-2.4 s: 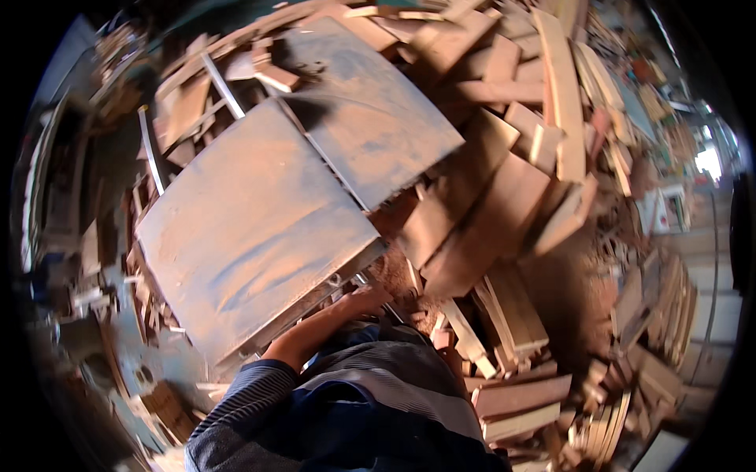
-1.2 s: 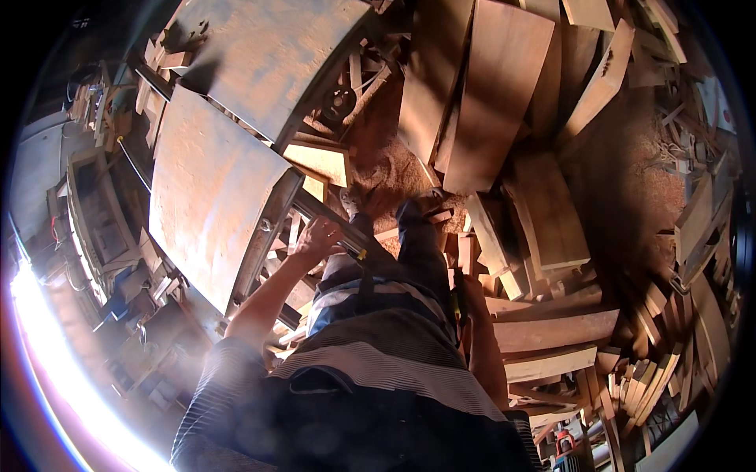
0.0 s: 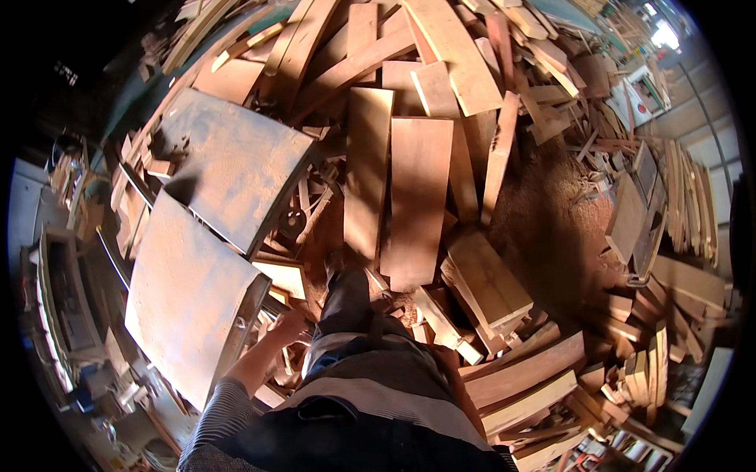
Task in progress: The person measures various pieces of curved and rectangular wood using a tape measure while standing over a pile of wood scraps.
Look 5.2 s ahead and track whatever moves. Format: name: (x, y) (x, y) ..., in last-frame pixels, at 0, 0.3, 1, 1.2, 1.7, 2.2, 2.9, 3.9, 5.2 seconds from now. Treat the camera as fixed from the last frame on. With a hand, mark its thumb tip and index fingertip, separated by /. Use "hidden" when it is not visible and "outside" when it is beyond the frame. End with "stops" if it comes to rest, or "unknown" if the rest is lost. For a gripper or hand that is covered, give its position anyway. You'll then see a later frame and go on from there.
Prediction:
wide reddish-brown wooden board: (418, 201) (418, 201) (418, 201) (418, 201) (426, 195) (454, 312) (463, 321) (492, 270) (393, 255)
yellow tape measure: hidden hidden hidden hidden (353, 379) (447, 377) (431, 385) (426, 304) (421, 279)
left hand: (309, 336)/(306, 327) (319, 270)/(319, 262) (402, 165)/(400, 154) (413, 143)/(413, 122) (431, 159)/(430, 140) (462, 352)/(490, 316) (455, 370)/(489, 336) (489, 295)/(495, 256) (322, 262)/(355, 224)
right hand: (427, 347)/(430, 352) (423, 351)/(419, 351) (379, 349)/(377, 355) (364, 361)/(363, 367) (373, 371)/(376, 371) (482, 354)/(480, 349) (466, 365)/(463, 360) (466, 285)/(470, 288) (375, 269)/(397, 228)

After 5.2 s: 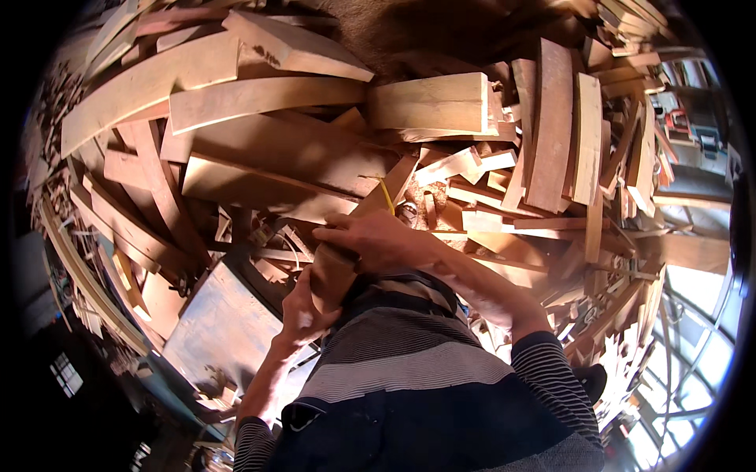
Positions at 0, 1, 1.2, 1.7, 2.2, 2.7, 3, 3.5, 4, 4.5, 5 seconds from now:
wide reddish-brown wooden board: (357, 224) (398, 259) (486, 286) (581, 360) (579, 386) (571, 351) (573, 335) (503, 311) stops
yellow tape measure: (391, 219) (442, 201) (503, 242) (548, 350) (552, 394) (531, 378) (515, 343) (484, 284) hidden hidden hidden
left hand: (338, 307)/(309, 264) (344, 291)/(326, 249) (374, 290)/(389, 244) (493, 333)/(526, 318) (519, 342)/(545, 338) (518, 315)/(539, 311) (504, 292)/(522, 288) (377, 240)/(375, 214) (309, 210)/(294, 192) (216, 173)/(202, 162) (211, 186)/(200, 169)
right hand: (360, 267)/(323, 230) (404, 245)/(389, 218) (452, 270)/(458, 234) (508, 349)/(546, 321) (526, 378)/(557, 366) (527, 341)/(553, 332) (561, 326)/(573, 325) (482, 260)/(480, 251) (423, 236)/(422, 234) (434, 276)/(439, 268) (435, 296)/(440, 292)

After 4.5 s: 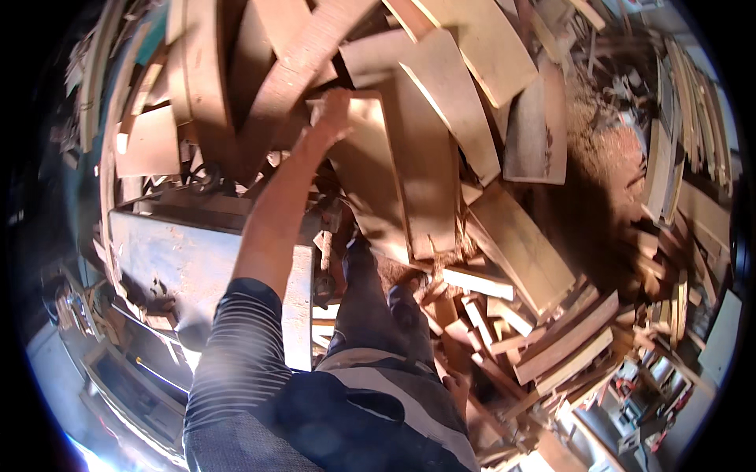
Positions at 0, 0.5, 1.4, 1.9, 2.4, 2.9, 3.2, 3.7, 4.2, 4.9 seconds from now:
long thick tan wooden plank: (371, 175) (376, 181) (448, 340) (446, 334) (460, 336) (469, 336) (468, 331) (462, 326) (466, 319) (455, 310)
yellow tape measure: hidden hidden (487, 385) (486, 389) (467, 427) (488, 424) (486, 421) (486, 418) (489, 414) (500, 398)
left hand: (350, 123)/(349, 97) (340, 135)/(345, 104) (444, 368)/(456, 364) (451, 376)/(465, 369) (488, 392)/(490, 390) (496, 393)/(495, 393) (495, 389)/(497, 386) (497, 383)/(499, 379) (498, 379)/(504, 374) (517, 365)/(507, 365)
right hand: (445, 378)/(447, 371) (431, 387)/(431, 383) (452, 386)/(473, 361) (448, 386)/(474, 366) (477, 406)/(499, 393) (494, 402)/(513, 392) (492, 399)/(512, 389) (490, 396)/(510, 387) (493, 394)/(516, 378) (498, 375)/(521, 358)

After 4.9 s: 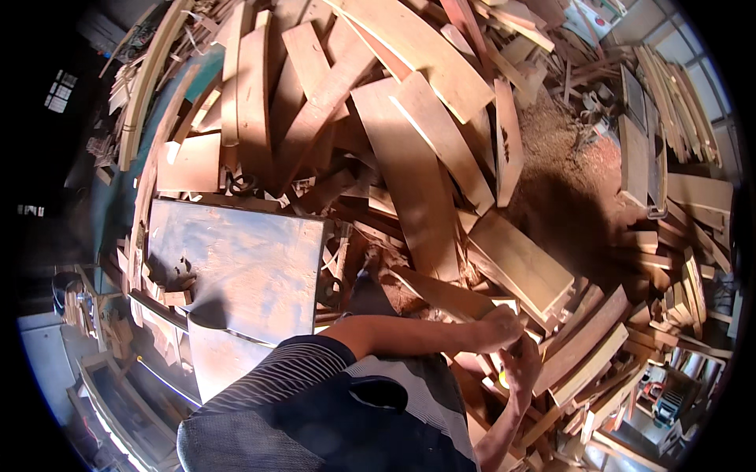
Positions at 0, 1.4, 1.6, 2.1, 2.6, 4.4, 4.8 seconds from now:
long thick tan wooden plank: (451, 299) (459, 293) (452, 289) (442, 269) (419, 280) (347, 380) (299, 357)
yellow tape measure: (504, 379) hidden (547, 312) (535, 282) (494, 299) (408, 421) (332, 424)
left hand: (517, 338)/(505, 340) (529, 307)/(528, 298) (524, 299)/(521, 288) (496, 276)/(491, 272) (455, 284)/(442, 275) outside/(271, 462) (269, 462)/(266, 451)
right hand: (498, 350)/(520, 332) (534, 313)/(539, 288) (529, 297)/(526, 274) (509, 271)/(503, 246) (466, 287)/(452, 262) (394, 410)/(393, 410) (309, 414)/(318, 411)

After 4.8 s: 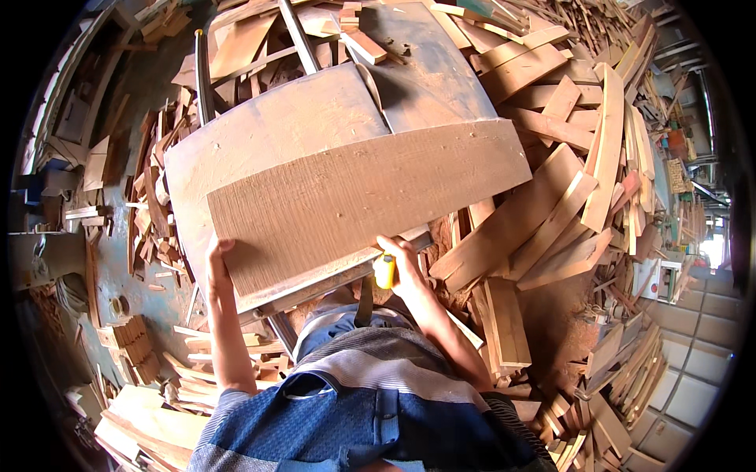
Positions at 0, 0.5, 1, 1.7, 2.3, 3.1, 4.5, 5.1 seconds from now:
long thick tan wooden plank: (369, 198) (378, 185) stops
yellow tape measure: (384, 271) (375, 287) (391, 307) (539, 218) (518, 184) (530, 176) (407, 291) (377, 303)
left hand: (228, 241)/(233, 228) (273, 242)/(262, 226) (379, 286)/(385, 282) (232, 254)/(235, 259) (223, 253)/(226, 261) (220, 253)/(222, 258) (230, 247)/(232, 252) (241, 247)/(238, 246)
right hand: (382, 239)/(384, 247) (360, 251)/(359, 245) (369, 277)/(365, 258) (522, 195)/(524, 196) (507, 169)/(512, 170) (519, 166)/(522, 167) (395, 277)/(395, 273) (363, 285)/(366, 282)

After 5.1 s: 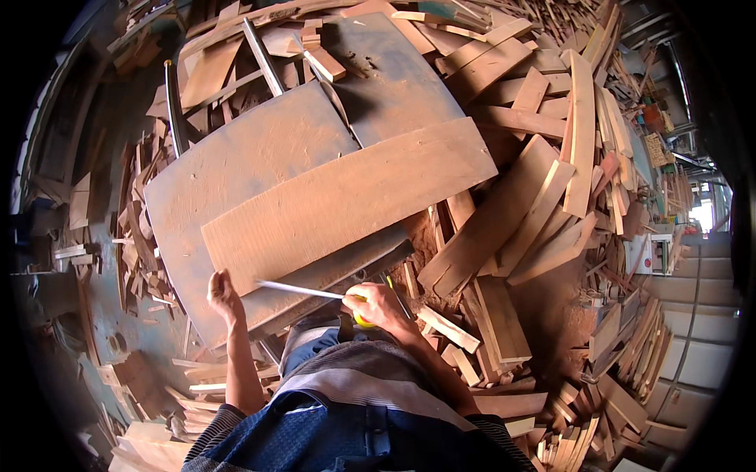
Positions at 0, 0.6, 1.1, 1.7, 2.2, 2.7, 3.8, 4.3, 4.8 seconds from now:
long thick tan wooden plank: (352, 201) (358, 194) (360, 194) (352, 205) (370, 219) (381, 247) (391, 265) (375, 287) (376, 291)
yellow tape measure: (364, 315) hidden hidden (408, 374) hidden hidden hidden hidden hidden
left hand: (226, 271)/(223, 270) (288, 212)/(274, 184) (288, 211)/(282, 187) (292, 231)/(278, 209) (299, 259)/(282, 234) (320, 303)/(308, 286) (344, 297)/(350, 280) (327, 310)/(335, 296) (328, 318)/(335, 301)
right hand: (348, 299)/(351, 295) (409, 332)/(410, 336) (402, 372)/(394, 369) (405, 356)/(394, 357) (410, 351)/(401, 348) (422, 348)/(415, 340) (421, 347)/(419, 340) (559, 286)/(550, 279) (569, 252)/(564, 251)

